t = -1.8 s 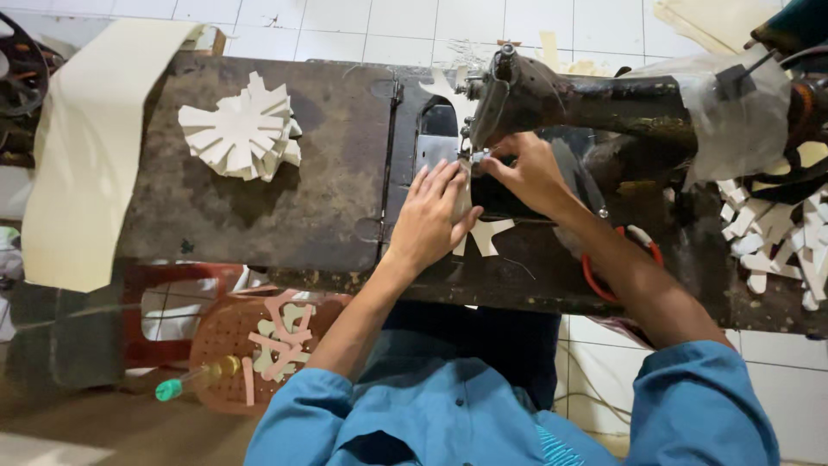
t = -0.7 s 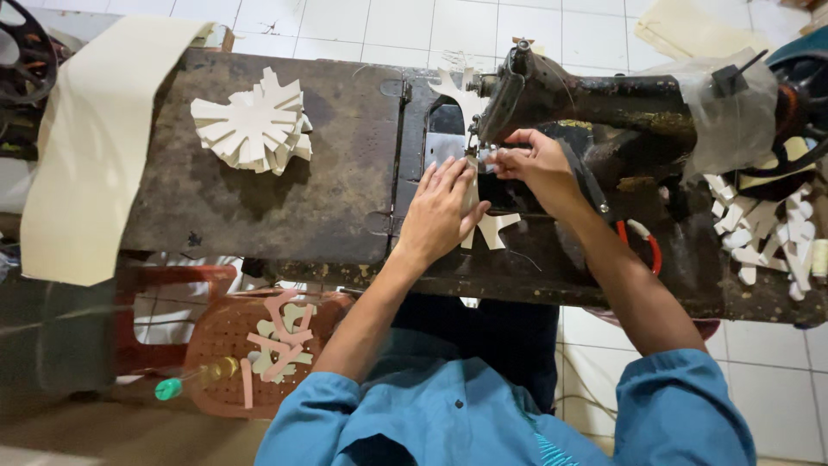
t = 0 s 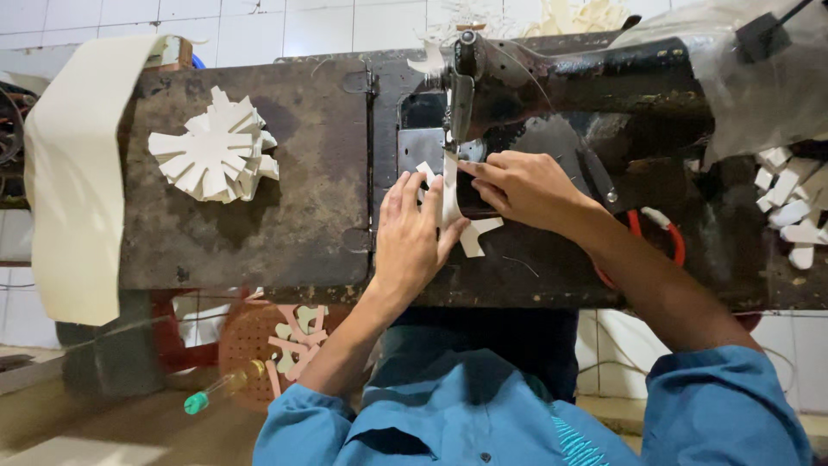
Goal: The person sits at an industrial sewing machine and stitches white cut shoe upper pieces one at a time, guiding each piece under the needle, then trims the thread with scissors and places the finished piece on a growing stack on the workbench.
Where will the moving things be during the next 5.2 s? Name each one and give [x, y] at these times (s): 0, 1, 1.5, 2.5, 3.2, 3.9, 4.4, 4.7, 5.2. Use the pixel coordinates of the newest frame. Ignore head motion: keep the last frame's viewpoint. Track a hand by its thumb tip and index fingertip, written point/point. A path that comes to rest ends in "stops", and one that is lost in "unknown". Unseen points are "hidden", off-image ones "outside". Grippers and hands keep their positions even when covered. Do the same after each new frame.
white fan-shaped shoe upper piece: [435, 63] hidden hidden [430, 75] [310, 97] [316, 116] stops
white fan-shaped shoe upper piece: [452, 211] [457, 182] [454, 173] [444, 164] [444, 164] [444, 164] [441, 158] [442, 156] [444, 145]
red-handled scissors: [624, 217] [624, 217] [624, 222] [545, 168] [610, 195] stops
left hand: [465, 221]/[437, 177] [476, 205]/[441, 162] [448, 180]/[434, 144] [464, 69]/[460, 23] [295, 126]/[244, 99] [283, 134]/[221, 88] [490, 202]/[468, 176] [488, 199]/[465, 177] [475, 187]/[458, 165]
right hand: [478, 190]/[461, 165] [485, 185]/[472, 166] [613, 261]/[623, 219] [523, 177]/[560, 163] [494, 220]/[502, 200] [543, 199]/[538, 169] [511, 161]/[512, 128] [511, 125]/[500, 113] [512, 145]/[512, 150]

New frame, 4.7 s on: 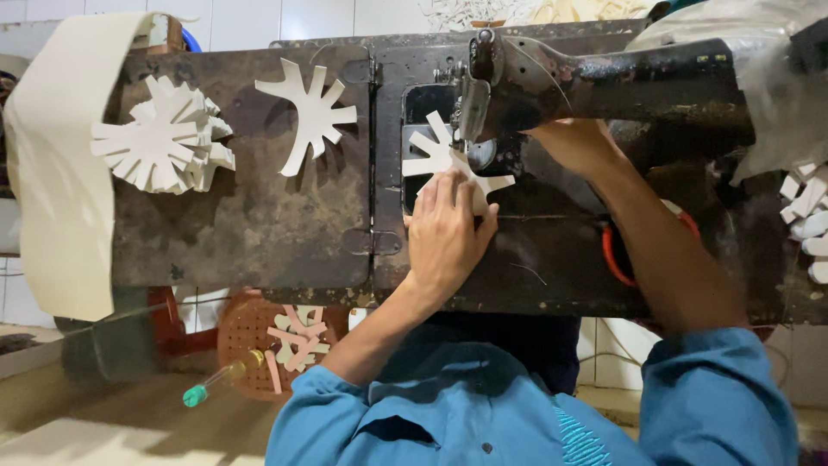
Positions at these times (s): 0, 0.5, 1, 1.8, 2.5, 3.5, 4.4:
white fan-shaped shoe upper piece: [445, 158] [447, 146] [447, 139] [443, 144] [440, 119] [441, 102] [417, 106]
left hand: [494, 206]/[469, 183] [480, 194]/[462, 170] [460, 185]/[445, 147] [472, 173]/[454, 124] [452, 160]/[459, 123] [449, 155]/[462, 116] [443, 146]/[444, 125]
right hand: [520, 123]/[508, 109] [520, 143]/[520, 148] [515, 145]/[510, 142] [509, 140]/[503, 137] [505, 141]/[502, 145] [509, 136]/[506, 141] [504, 136]/[525, 156]

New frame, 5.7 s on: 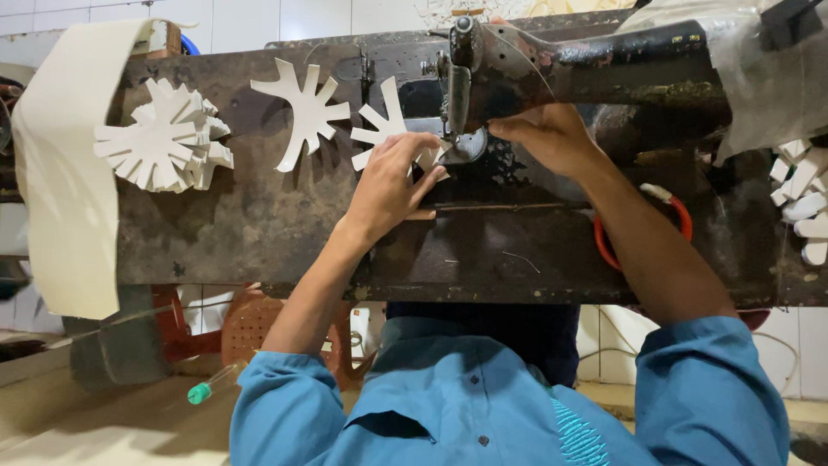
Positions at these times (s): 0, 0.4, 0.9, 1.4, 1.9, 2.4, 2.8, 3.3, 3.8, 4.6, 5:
white fan-shaped shoe upper piece: [392, 133] [391, 133] [418, 177] [411, 175] [410, 172] [409, 161] [407, 135] [422, 103] [429, 90] [459, 180] [463, 171]
left hand: [441, 172]/[434, 144] [443, 173]/[433, 145] [467, 205]/[455, 176] [466, 202]/[461, 173] [466, 198]/[465, 166] [462, 194]/[466, 158] [447, 189]/[458, 153] [450, 158]/[435, 133] [445, 145]/[448, 122] [468, 197]/[453, 163] [465, 206]/[485, 173]
right hand: [498, 128]/[506, 139] [495, 128]/[499, 124] [498, 130]/[494, 126] [494, 125]/[498, 132] [495, 129]/[498, 136] [492, 130]/[501, 144] [494, 129]/[500, 145] [492, 129]/[501, 146] [491, 128]/[499, 143] [498, 129]/[510, 147] [497, 129]/[492, 133]

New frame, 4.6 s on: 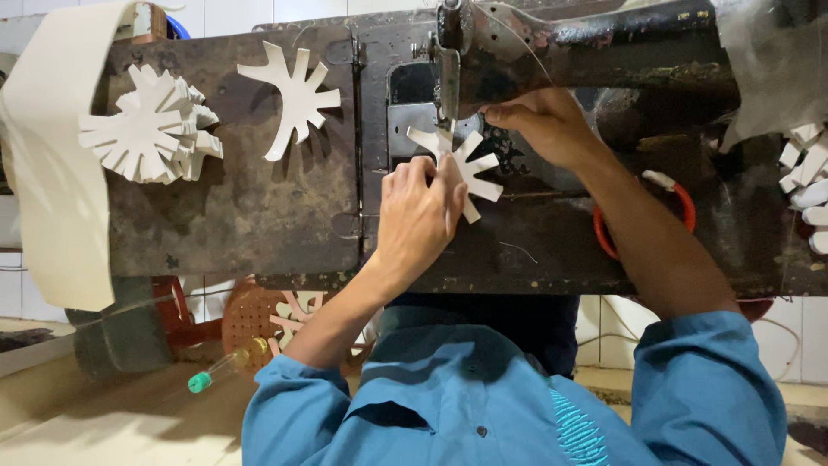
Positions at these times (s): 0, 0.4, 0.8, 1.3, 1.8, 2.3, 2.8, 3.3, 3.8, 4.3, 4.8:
white fan-shaped shoe upper piece: [454, 168] [458, 159] [457, 147] [435, 141] [435, 107] [431, 98] [411, 122] [449, 159] [454, 150] [451, 140] [433, 134]
left hand: [463, 186]/[447, 151] [460, 196]/[481, 161] [469, 190]/[477, 155] [462, 186]/[448, 160] [423, 141]/[427, 104] [442, 141]/[432, 107] [442, 166]/[423, 123] [486, 202]/[460, 164] [481, 197]/[488, 160] [491, 190]/[482, 159] [440, 186]/[434, 156]
right hand: [495, 115]/[508, 133] [494, 114]/[489, 119] [493, 114]/[487, 117] [492, 114]/[484, 116] [493, 116]/[495, 125] [491, 116]/[491, 126] [497, 114]/[490, 112] [494, 114]/[487, 111] [492, 115]/[492, 124] [491, 114]/[488, 115] [492, 115]/[494, 129]

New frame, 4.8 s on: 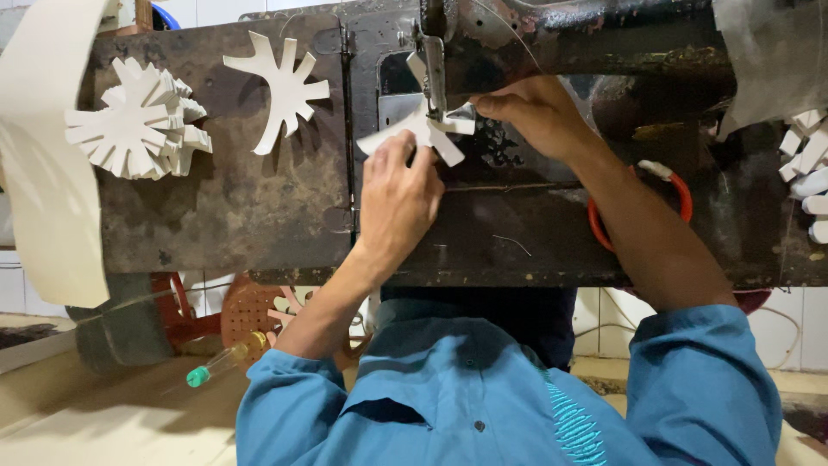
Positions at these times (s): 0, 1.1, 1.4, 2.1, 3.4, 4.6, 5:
white fan-shaped shoe upper piece: [423, 126] [422, 84] [416, 76] [421, 148] [437, 133] [417, 94] [416, 83]
left hand: [431, 178]/[424, 148] [434, 131]/[434, 94] [428, 126]/[425, 98] [469, 202]/[433, 153] [477, 181]/[463, 152] [433, 132]/[427, 100] [431, 125]/[427, 96]
right hand: [483, 104]/[486, 119] [477, 105]/[479, 118] [484, 105]/[478, 107] [490, 106]/[484, 108] [483, 102]/[479, 105] [483, 105]/[482, 113] [482, 104]/[502, 128]

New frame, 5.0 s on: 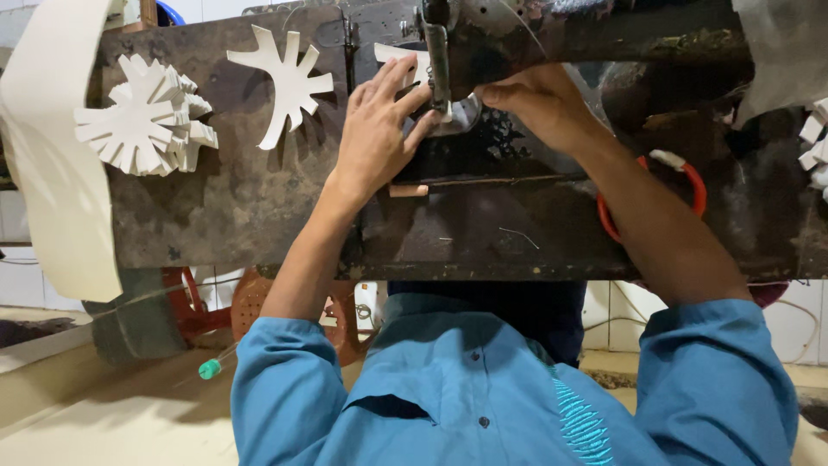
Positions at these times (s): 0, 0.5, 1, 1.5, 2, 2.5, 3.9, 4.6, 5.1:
white fan-shaped shoe upper piece: [419, 75] [401, 121] [448, 146] [446, 140] [436, 131] [417, 98] [422, 83] [429, 149] [440, 144]
left hand: [435, 118]/[430, 88] [446, 173]/[414, 126] [480, 185]/[460, 150] [461, 179]/[473, 145] [465, 175]/[468, 141] [427, 157]/[418, 126] [430, 119]/[433, 93] [493, 196]/[436, 148] [454, 167]/[439, 153]
right hand: [486, 95]/[508, 120] [490, 95]/[486, 94] [492, 93]/[486, 98] [489, 92]/[483, 99] [487, 95]/[482, 104] [488, 96]/[491, 108] [483, 94]/[510, 119] [496, 94]/[489, 103] [485, 93]/[477, 100]

